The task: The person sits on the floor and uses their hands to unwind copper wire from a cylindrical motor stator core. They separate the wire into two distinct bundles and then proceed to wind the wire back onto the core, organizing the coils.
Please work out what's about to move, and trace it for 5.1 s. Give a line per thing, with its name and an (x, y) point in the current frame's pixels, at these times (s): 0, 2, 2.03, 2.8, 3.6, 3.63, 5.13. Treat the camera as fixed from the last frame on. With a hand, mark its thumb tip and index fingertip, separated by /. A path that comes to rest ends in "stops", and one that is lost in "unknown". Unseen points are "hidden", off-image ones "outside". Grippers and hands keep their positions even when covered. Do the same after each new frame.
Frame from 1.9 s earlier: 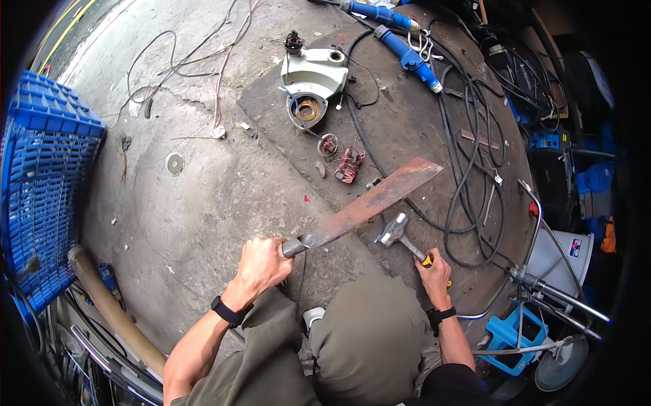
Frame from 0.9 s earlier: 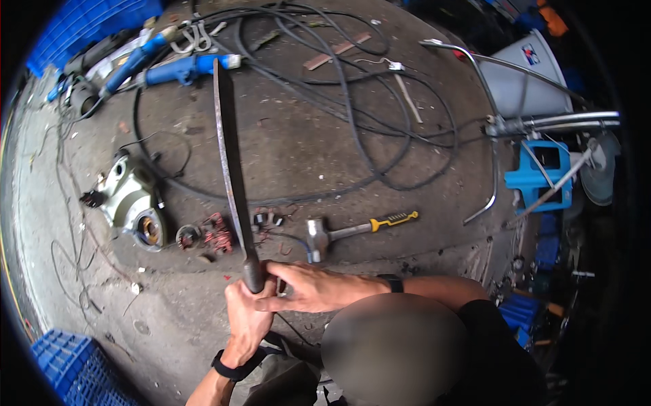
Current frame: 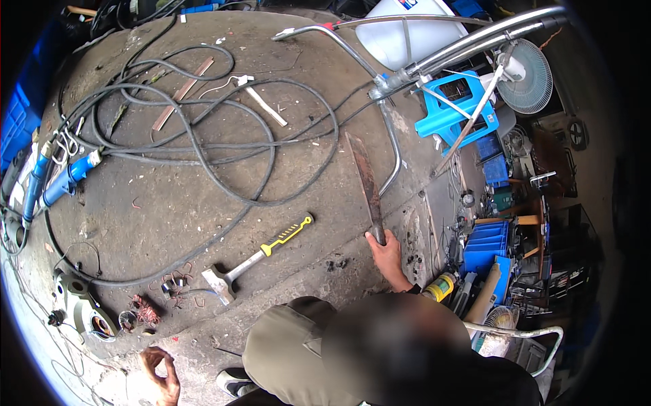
rusty cleaver: (367, 188) (372, 170) (372, 170) hidden hidden hidden hidden
hammer with yellow and black handle: (254, 259) (252, 262) (253, 262) (368, 175) (363, 173) stops
dark metal core fragment: (181, 282) (181, 282) (181, 282) (181, 282) (181, 282) (181, 282) (197, 273)
right hand: (368, 235)/(377, 244) (280, 256)/(274, 237) (281, 257)/(276, 239) (369, 187)/(376, 198) (195, 280)/(190, 271) (193, 282)/(186, 273) (192, 289)/(194, 282)

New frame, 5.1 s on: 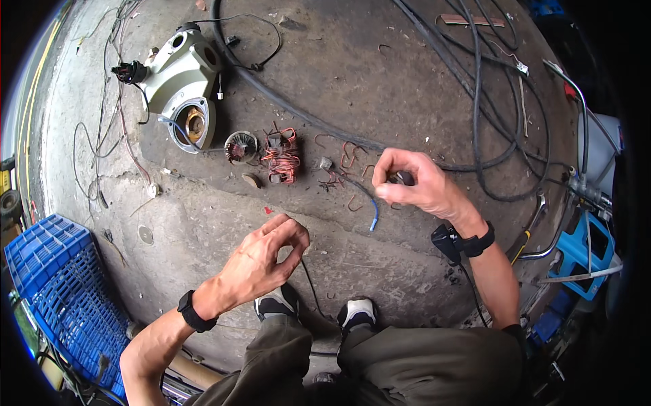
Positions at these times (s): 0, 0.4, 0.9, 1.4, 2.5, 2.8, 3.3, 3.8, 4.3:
small grey piece with blue-tipped wire: (325, 163) (325, 163) (347, 183) (342, 217) (335, 241) (333, 247) (334, 262) (349, 237) (353, 167)
dark metal core fragment: (401, 179) (372, 182) (374, 184) (367, 219) (357, 242) (357, 248) (356, 261) (375, 243) (417, 187)
left hand: (295, 252)/(300, 245) (305, 243)/(306, 239) (321, 216)/(313, 198) (326, 212)/(327, 244) (325, 237)/(328, 245) (332, 258)/(330, 270) (326, 270)/(321, 285) (327, 274)/(334, 239) (263, 198)/(269, 177)
right hand: (376, 189)/(379, 182) (347, 181)/(341, 156) (348, 191)/(352, 172) (344, 223)/(350, 210) (339, 247)/(348, 238) (335, 254)/(345, 245) (336, 270)/(345, 260) (353, 246)/(357, 233) (390, 184)/(389, 162)

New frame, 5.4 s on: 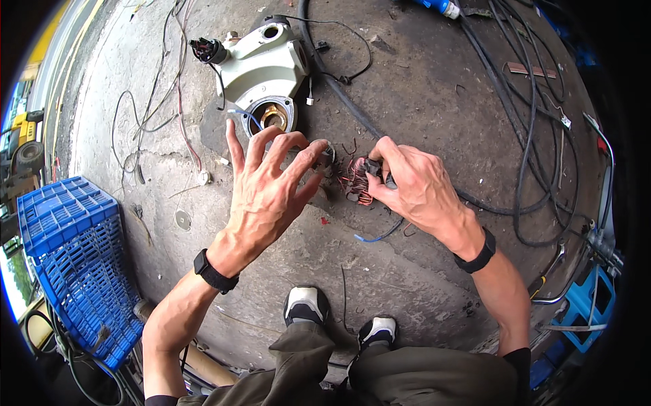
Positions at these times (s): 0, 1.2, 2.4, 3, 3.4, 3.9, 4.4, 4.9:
copper-wound stator core: (361, 181) (392, 192) (392, 192) (392, 192) (392, 192) (392, 192) (391, 192) (404, 233)
round metal cap with blue lead: (323, 155) (430, 220) (441, 219) (452, 216) stops
dark metal core fragment: (390, 181) (468, 227) (478, 231) (430, 253) (425, 263) (420, 265) (422, 264) hidden
small curved metal fragment: (321, 192) (321, 192) (321, 203) (330, 218) (414, 251) hidden hidden hidden
left hand: (312, 178)/(325, 141) (332, 215)/(332, 183) (310, 209)/(317, 196) (321, 220)/(328, 209) (349, 237)/(356, 224) (402, 277)/(417, 262) (373, 191)/(396, 169) (390, 228)/(412, 204)
right hand: (376, 176)/(384, 159) (434, 234)/(437, 211) (456, 221)/(462, 214) (439, 229)/(402, 241) (427, 238)/(399, 249) (420, 242)/(394, 248) (425, 246)/(407, 249) (415, 235)/(391, 235)

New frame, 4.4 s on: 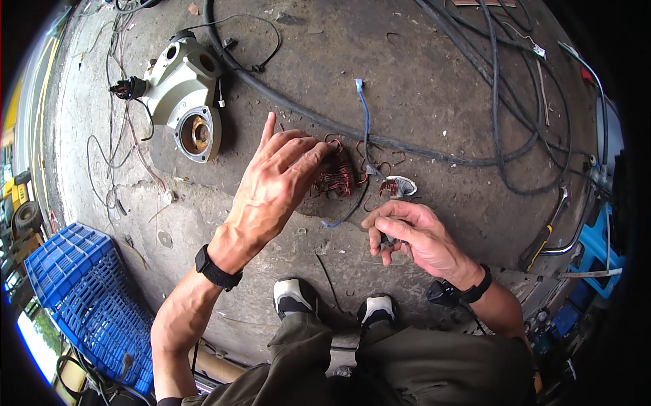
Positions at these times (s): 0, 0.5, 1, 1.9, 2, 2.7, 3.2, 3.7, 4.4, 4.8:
copper-wound stator core: (335, 170) (353, 212) (371, 203) (368, 224) (366, 219) (361, 220) (360, 217) (340, 214) (341, 226) (337, 223)
dark metal core fragment: (387, 242) hidden hidden (394, 242) (394, 233) (405, 225) (408, 226) (407, 217) (395, 221) (398, 223)
left hand: (316, 173)/(331, 144) (336, 210)/(349, 180) (359, 241)/(354, 204) (353, 245)/(362, 219) (348, 244)/(352, 217) (354, 261)/(354, 209) (362, 249)/(349, 205) (352, 235)/(337, 197) (347, 251)/(339, 214) (343, 248)/(336, 207)
right hand: (383, 221)/(367, 227) (364, 213)/(343, 216) (370, 204)/(365, 190) (380, 204)/(370, 229) (387, 196)/(372, 217) (374, 242)/(371, 196) (373, 234)/(367, 198) (368, 218)/(380, 198) (364, 238)/(357, 204) (370, 238)/(358, 200)

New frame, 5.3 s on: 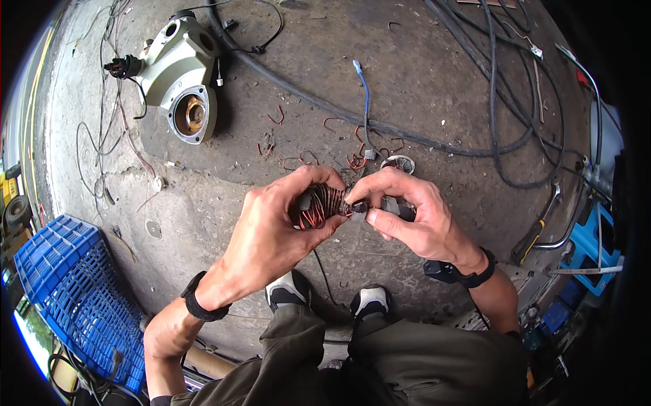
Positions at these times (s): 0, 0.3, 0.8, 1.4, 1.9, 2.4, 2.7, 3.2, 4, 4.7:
copper-wound stator core: (325, 205) (325, 203) (328, 194) (331, 203) (338, 210) (339, 210) (344, 202) (359, 185) (366, 185) (371, 210)
dark metal core fragment: (401, 210) (396, 199) (399, 207) (388, 206) (391, 209) (396, 208) (399, 207) (412, 201) (431, 199) (430, 216)
left hand: (339, 224)/(333, 189) (334, 224)/(329, 190) (337, 212)/(333, 177) (343, 216)/(339, 185) (345, 219)/(347, 191) (348, 221)/(347, 193) (354, 228)/(349, 177) (331, 217)/(330, 174) (319, 223)/(320, 170) (328, 243)/(335, 182)
right hand: (372, 215)/(352, 193) (375, 202)/(352, 181) (381, 195)/(354, 175) (346, 221)/(361, 188) (350, 213)/(360, 196) (366, 205)/(377, 202) (365, 209)/(375, 189) (376, 201)/(391, 170) (398, 207)/(400, 159) (391, 234)/(389, 179)

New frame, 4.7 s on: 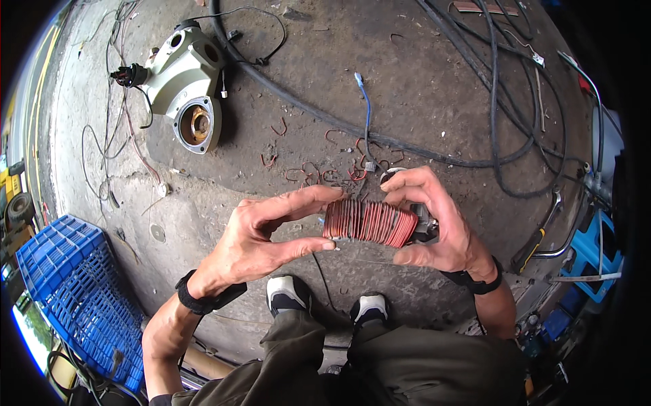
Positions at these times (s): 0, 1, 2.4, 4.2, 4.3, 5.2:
copper-wound stator core: (369, 221) (343, 238) (344, 236) (363, 239) (363, 237) (368, 236)
left hand: (327, 252)/(334, 193) (336, 256)/(341, 229) (314, 231)/(330, 221) (332, 271)/(333, 219) (333, 271)/(333, 219) (347, 270)/(346, 216)
right hand: (388, 245)/(387, 190) (358, 258)/(361, 229) (348, 254)/(345, 209) (358, 258)/(362, 214) (358, 258)/(363, 214) (359, 258)/(374, 221)

